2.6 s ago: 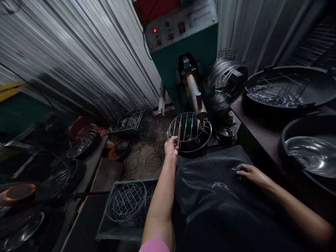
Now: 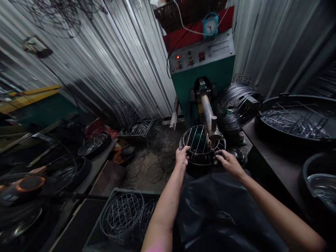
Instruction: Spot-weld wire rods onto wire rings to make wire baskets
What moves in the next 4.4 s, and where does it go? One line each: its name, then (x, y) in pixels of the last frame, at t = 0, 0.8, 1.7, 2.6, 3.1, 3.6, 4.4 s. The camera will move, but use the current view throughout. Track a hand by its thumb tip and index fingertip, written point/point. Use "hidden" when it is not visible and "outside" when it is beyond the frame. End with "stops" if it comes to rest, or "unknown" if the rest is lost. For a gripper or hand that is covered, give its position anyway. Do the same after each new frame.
left hand: (190, 146)/(184, 148) (192, 148)/(187, 150) (195, 149)/(187, 151) (194, 147)/(187, 151) (195, 146)/(189, 152) (195, 146)/(188, 152) (180, 177)/(178, 178)
right hand: (215, 155)/(214, 155) (214, 162)/(210, 160) (213, 159)/(210, 158) (212, 154)/(209, 155) (213, 153)/(210, 155) (213, 153)/(211, 155) (232, 213)/(232, 212)

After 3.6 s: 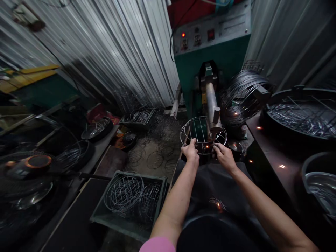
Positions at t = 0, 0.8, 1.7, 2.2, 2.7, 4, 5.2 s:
left hand: (195, 137)/(187, 142) (178, 165)/(176, 166) (183, 167)/(180, 165) (179, 152)/(178, 153) (189, 132)/(186, 135) (189, 137)/(184, 138) unknown
right hand: (213, 145)/(210, 146) (225, 201)/(225, 200) (247, 197)/(242, 196) (240, 188)/(237, 186) (244, 192)/(240, 187) (213, 148)/(211, 148) (225, 148)/(223, 145)

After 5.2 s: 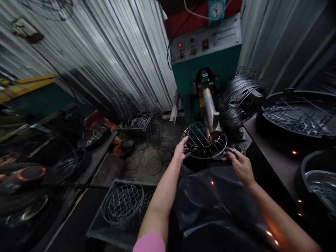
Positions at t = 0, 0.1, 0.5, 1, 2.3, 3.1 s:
right hand: (225, 150)/(223, 148) (221, 154)/(217, 151) (207, 153)/(205, 154) (213, 151)/(210, 150) (224, 204)/(223, 201) (233, 196)/(230, 196)

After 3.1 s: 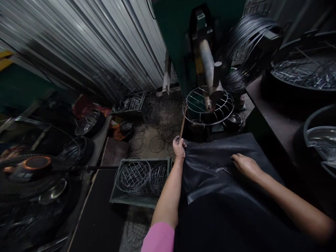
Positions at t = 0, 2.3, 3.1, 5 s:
right hand: (233, 160)/(231, 160) (215, 119)/(213, 120) (215, 117)/(213, 118) (212, 120)/(207, 120)

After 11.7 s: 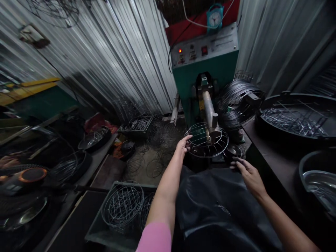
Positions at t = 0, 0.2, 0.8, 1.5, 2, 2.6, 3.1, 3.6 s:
left hand: (192, 136)/(187, 140) (191, 138)/(188, 144) (195, 138)/(191, 143) (191, 137)/(191, 145) (193, 138)/(190, 142) (195, 142)/(191, 145) unknown
right hand: (236, 162)/(232, 159) (211, 156)/(208, 155) (213, 151)/(211, 151) (222, 163)/(219, 158) (222, 204)/(218, 205) (240, 209)/(237, 209) (223, 159)/(220, 157) (213, 153)/(212, 153)

